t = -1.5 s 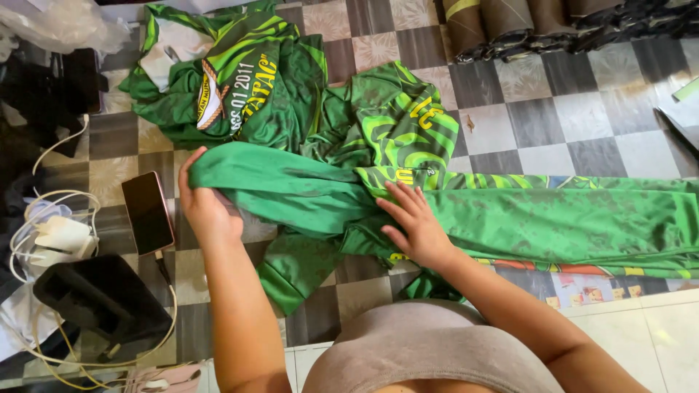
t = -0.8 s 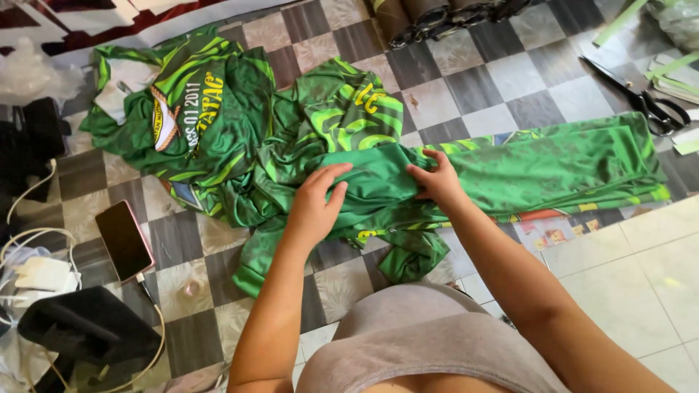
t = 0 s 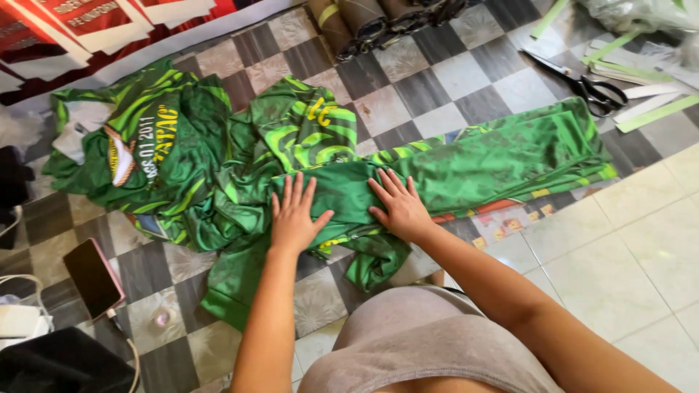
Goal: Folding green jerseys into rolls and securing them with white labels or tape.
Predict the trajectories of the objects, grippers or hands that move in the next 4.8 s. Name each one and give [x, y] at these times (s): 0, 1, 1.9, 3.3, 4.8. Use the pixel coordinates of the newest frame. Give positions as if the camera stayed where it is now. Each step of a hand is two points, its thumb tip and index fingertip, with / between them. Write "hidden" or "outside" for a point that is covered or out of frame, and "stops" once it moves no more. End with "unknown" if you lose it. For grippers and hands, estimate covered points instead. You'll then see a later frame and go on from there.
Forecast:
green printed jersey with MATATAG crest: [442, 180] [470, 173] [491, 177] [456, 182] [456, 153]
left hand: [332, 214]/[313, 180] [437, 194]/[418, 163] [434, 184]/[412, 170] [403, 220]/[372, 225] [449, 213]/[441, 205]
right hand: [374, 208]/[371, 179] [612, 128]/[618, 121] [551, 162]/[533, 133] [394, 181]/[383, 147] [513, 189]/[504, 179]

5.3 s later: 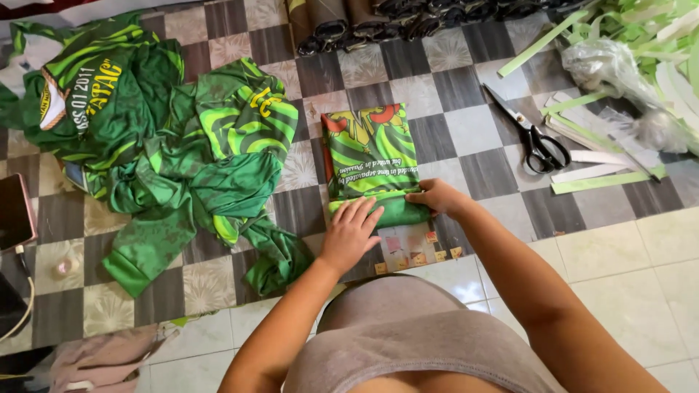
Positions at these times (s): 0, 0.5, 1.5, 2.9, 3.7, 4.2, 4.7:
green printed jersey with MATATAG crest: [371, 166] [367, 167] [362, 158] [363, 178] [371, 183] [379, 198] [404, 205]
light green paper strip: [606, 180] [606, 180] [606, 180] [606, 180] [606, 180] [603, 186] [561, 191]
left hand: [378, 235]/[382, 208] [366, 227]/[371, 203] [363, 203]/[370, 183] [374, 187]/[357, 168] [371, 166]/[359, 163] [375, 186]/[358, 180] [400, 193]/[378, 191]
right hand: [405, 196]/[413, 192] [393, 222]/[387, 195] [376, 208]/[374, 180] [370, 144]/[379, 157] [460, 136]/[458, 134] [594, 194]/[594, 186] [566, 208]/[567, 192]

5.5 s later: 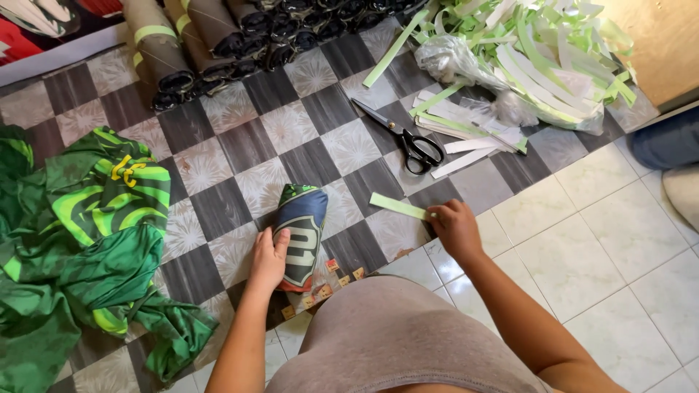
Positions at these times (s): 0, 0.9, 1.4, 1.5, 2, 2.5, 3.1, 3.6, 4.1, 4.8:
green printed jersey with MATATAG crest: [298, 237] [298, 239] [302, 238] [304, 240] [304, 238] [302, 239] [289, 243] [307, 234] [310, 247] [317, 244]
light green paper strip: [401, 206] [412, 220] [311, 199] [265, 208] [290, 232] [294, 236] [286, 240] [290, 240] [295, 240] [313, 273]
left hand: [285, 231]/[272, 230] [287, 230]/[275, 228] [283, 230]/[278, 228] [284, 230]/[278, 229] [292, 236]/[281, 235] [284, 234]/[280, 240] [279, 238]/[273, 234] [295, 258]/[289, 228] [298, 258]/[312, 246] [308, 258]/[316, 245]
right hand: [430, 219]/[429, 212] [438, 231]/[465, 222] [338, 211]/[333, 204] [319, 214]/[316, 206] [318, 234]/[318, 229] [333, 246]/[332, 235] [319, 242]/[326, 231] [317, 220]/[314, 220] [327, 228]/[310, 226] [348, 217]/[338, 210]

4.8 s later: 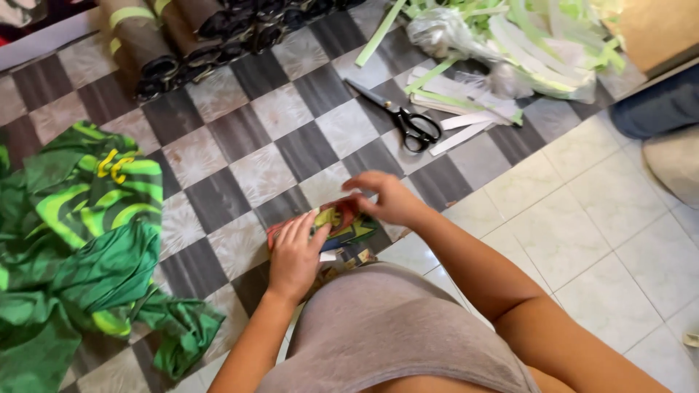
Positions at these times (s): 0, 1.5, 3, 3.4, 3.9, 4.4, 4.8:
green printed jersey with MATATAG crest: [328, 226] [254, 222] [255, 224] [257, 224] [252, 214] [244, 234] [280, 230]
light green paper strip: [325, 255] [263, 250] [266, 252] [274, 248] [332, 207] [386, 170] [448, 156]
white paper label strip: hidden [506, 92] [498, 86] [415, 141] [359, 165] stops
left hand: [319, 242]/[327, 227] [269, 252]/[251, 229] [272, 252]/[257, 230] [265, 246]/[259, 230] [275, 246]/[247, 225] [248, 238]/[218, 227] [273, 227]/[265, 220]
right hand: [358, 197]/[347, 191] [502, 72]/[498, 73] [502, 82]/[498, 93] [405, 138]/[394, 115] [274, 241]/[274, 233] [390, 131]/[391, 127] [434, 125]/[433, 123]

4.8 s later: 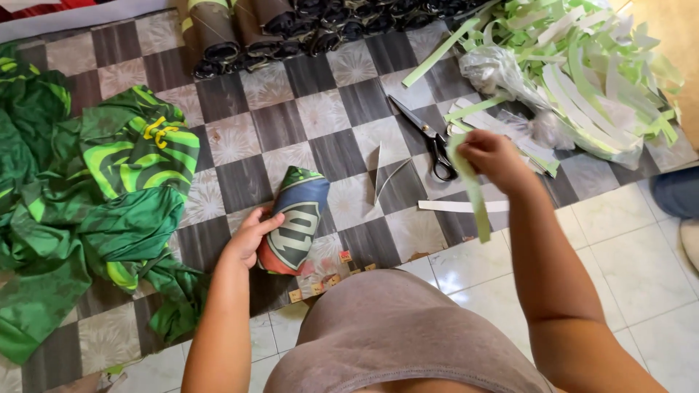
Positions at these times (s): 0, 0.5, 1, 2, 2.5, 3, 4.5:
light green paper strip: [471, 186] [417, 196] [424, 194] stops
white paper label strip: [382, 175] [382, 175] [375, 162] [418, 214] [440, 204] [440, 202] [425, 215]
left hand: [287, 215]/[281, 207] [285, 213]/[278, 207] [279, 211]/[263, 203] [399, 224]/[400, 220] [389, 219]/[382, 213] [388, 217]/[380, 209] [367, 226]/[361, 199]
right hand: [463, 152]/[463, 149] [391, 186]/[387, 188] [388, 175]/[390, 172] [457, 209]/[451, 203] [490, 192]/[491, 179] [492, 189]/[493, 176] [439, 211]/[435, 203]

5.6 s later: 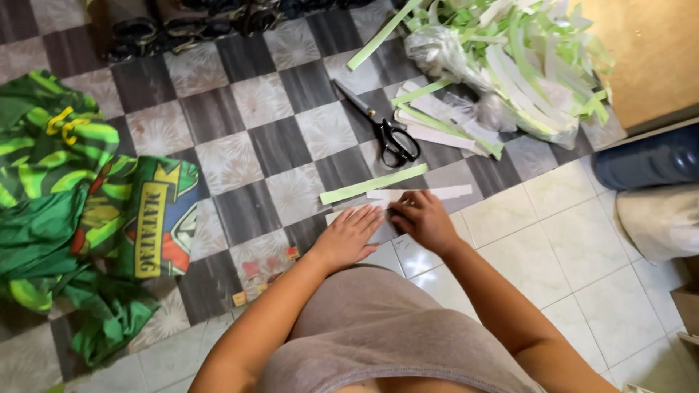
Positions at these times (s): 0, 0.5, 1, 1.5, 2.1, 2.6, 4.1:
white paper label strip: [377, 207] [363, 212] [356, 216] stops
ballpoint pen: hidden [493, 142] [394, 209] [387, 208] [384, 209] [385, 209] [391, 207]
left hand: [375, 251]/[384, 218] [354, 262]/[371, 229] [349, 261]/[360, 229] [348, 264]/[349, 233] [348, 263]/[348, 232] [348, 263]/[347, 232] [348, 260]/[354, 230]
right hand: [394, 216]/[393, 205] [485, 142]/[488, 138] [359, 200]/[356, 197] [353, 202]/[364, 213] [355, 203]/[365, 215] [356, 202]/[366, 213] [362, 201]/[372, 212]

